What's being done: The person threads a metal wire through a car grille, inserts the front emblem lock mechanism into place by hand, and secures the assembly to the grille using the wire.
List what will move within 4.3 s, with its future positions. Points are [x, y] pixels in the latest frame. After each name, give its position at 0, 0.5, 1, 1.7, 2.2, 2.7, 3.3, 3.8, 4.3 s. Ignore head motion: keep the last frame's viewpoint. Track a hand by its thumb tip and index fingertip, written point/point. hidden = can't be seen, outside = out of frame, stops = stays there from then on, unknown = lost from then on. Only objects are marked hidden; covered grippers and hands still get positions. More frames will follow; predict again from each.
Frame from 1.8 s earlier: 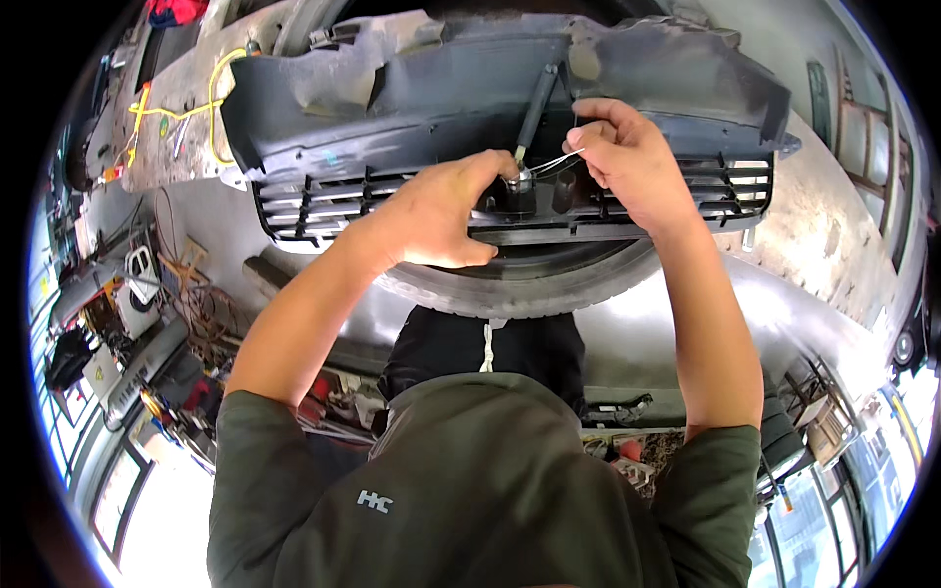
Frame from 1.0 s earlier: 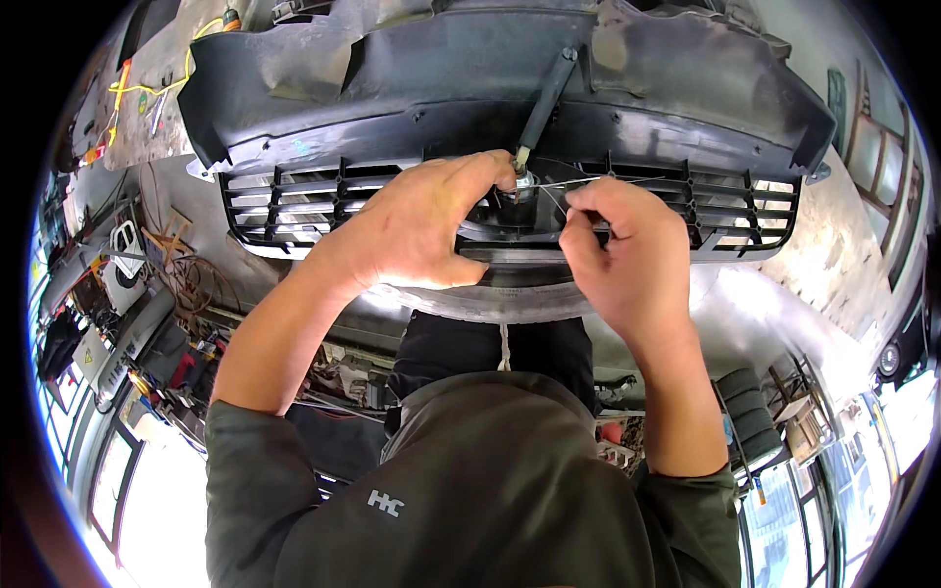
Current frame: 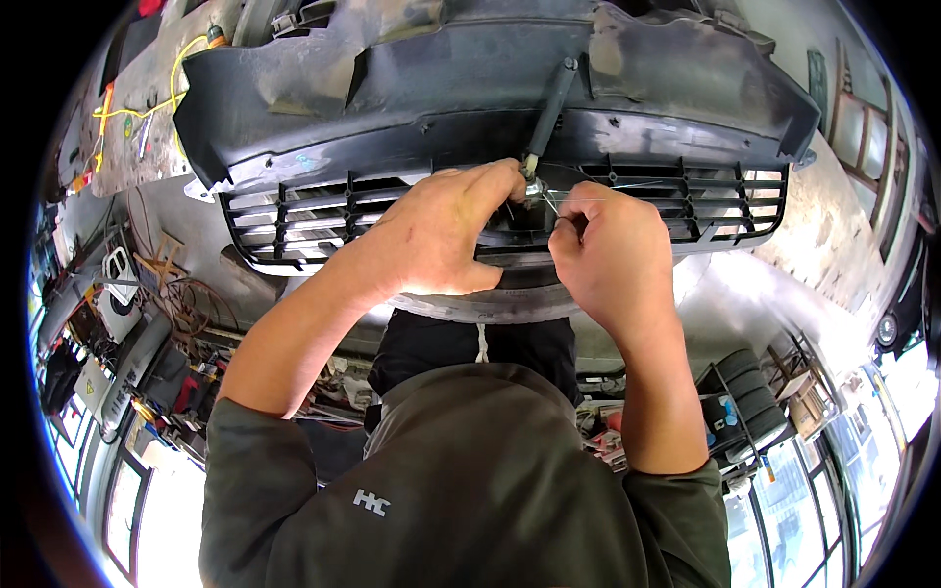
thin metal wire: [553, 201] [543, 203] [549, 202] [547, 181] [558, 197] [551, 209] [554, 192] [559, 169] [569, 170]
left hand: [487, 263]/[523, 176] [489, 262]/[512, 195] [488, 262]/[522, 173] [495, 259]/[516, 197] [492, 259]/[516, 193] [490, 261]/[516, 191] [490, 265]/[516, 197] [484, 267]/[508, 200] [484, 268]/[509, 203]
right hand: [567, 224]/[572, 224] [555, 223]/[560, 223] [550, 208]/[554, 208] [555, 189]/[567, 163] [567, 237]/[563, 174] [553, 196]/[553, 162] [556, 157]/[561, 160] [596, 121]/[596, 121] [617, 127]/[615, 125]

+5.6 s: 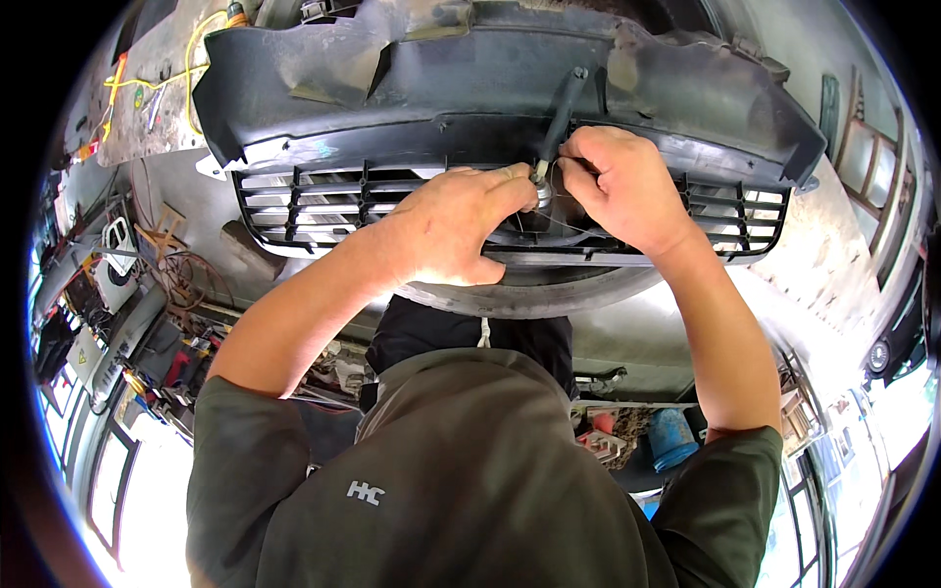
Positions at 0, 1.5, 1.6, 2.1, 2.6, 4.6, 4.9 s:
thin metal wire: [559, 206] [559, 178] [555, 178] [548, 175] [559, 175] [569, 172] [571, 170]
left hand: [492, 261]/[522, 204] [485, 252]/[515, 193] [485, 251]/[513, 194] [475, 253]/[512, 197] [481, 253]/[521, 195] [477, 244]/[554, 183] [478, 241]/[554, 182]
right hand: [565, 171]/[574, 165] [584, 184]/[565, 172] [582, 176]/[554, 165] [568, 175]/[568, 174] [574, 174]/[562, 169] [595, 180]/[600, 174] [607, 163]/[607, 158]

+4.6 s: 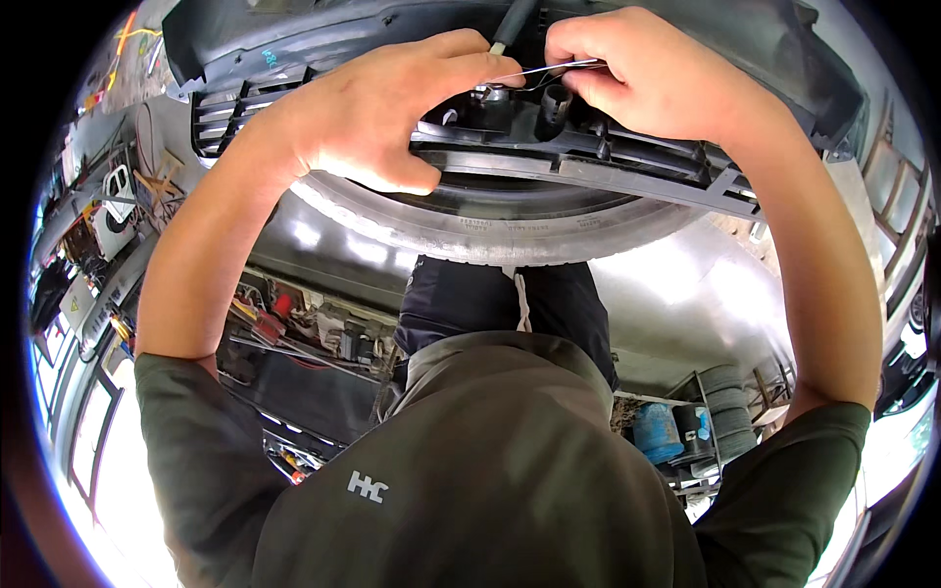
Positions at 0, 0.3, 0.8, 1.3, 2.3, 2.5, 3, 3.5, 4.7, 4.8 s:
thin metal wire: [541, 71] [545, 71] [549, 70] [530, 74] [534, 67] [530, 70] [486, 85] hidden [542, 28] [542, 28]
left hand: [418, 151]/[518, 80] [420, 149]/[520, 79] [422, 152]/[518, 77] [418, 159]/[517, 83] [430, 162]/[503, 78] [427, 165]/[501, 80] [426, 170]/[489, 76] [437, 168]/[499, 68] [441, 158]/[494, 50] [442, 158]/[497, 49]
right hand: [573, 80]/[583, 77] [591, 64]/[593, 61] [590, 31]/[583, 25] [541, 7]/outside [549, 69]/[555, 77] [554, 76]/[538, 78] [528, 81]/[502, 86] [543, 83]/[526, 81] [636, 290]/[633, 279] [637, 290]/[634, 280]

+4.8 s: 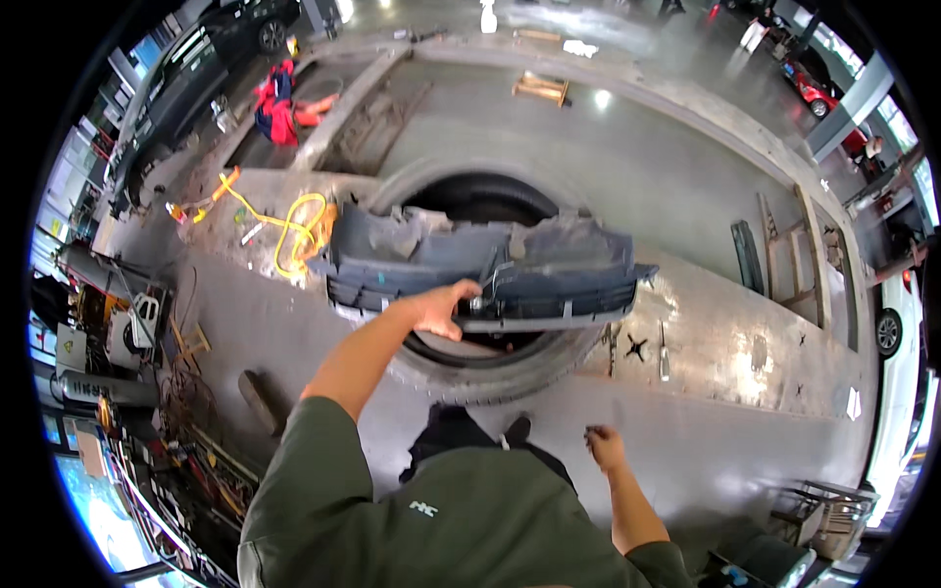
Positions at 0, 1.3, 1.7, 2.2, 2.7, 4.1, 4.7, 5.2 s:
left hand: [456, 341]/[477, 292] [473, 303]/[477, 297] [476, 290]/[479, 294] [479, 283]/[482, 290] [477, 274]/[478, 283] [476, 281]/[477, 290] [463, 288]/[470, 291] [460, 289]/[462, 285]
right hand: [587, 436]/[584, 433] [489, 292]/[489, 295] [495, 297]/[492, 297] [475, 320]/[475, 312] [478, 318]/[479, 311] [489, 314]/[492, 310] [473, 319]/[469, 306] [472, 318]/[466, 307]

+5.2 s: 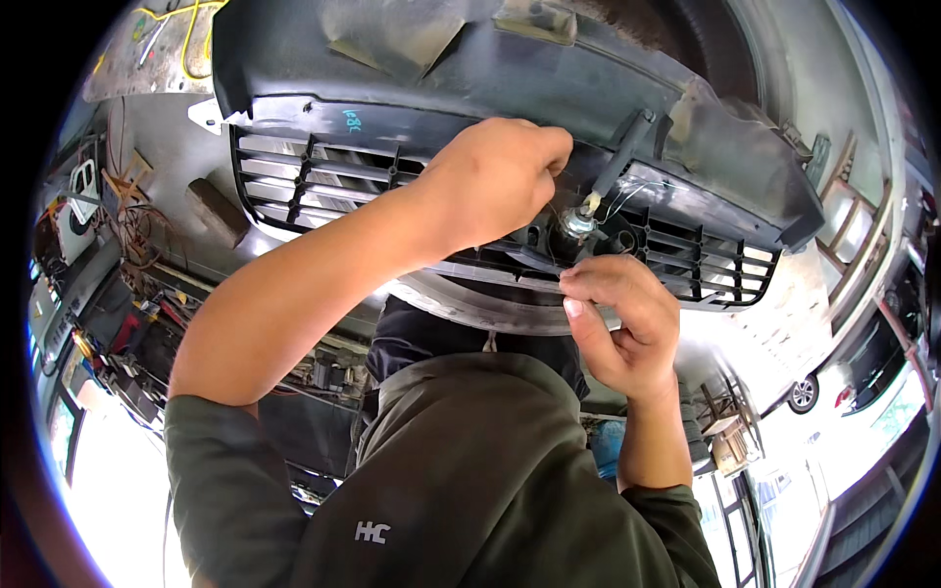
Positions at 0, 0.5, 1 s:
left hand: [545, 173]/[550, 161] [525, 192]/[528, 183] [525, 201]/[531, 189]
right hand: [573, 301]/[572, 287] [629, 238]/[627, 220] [602, 237]/[614, 209]

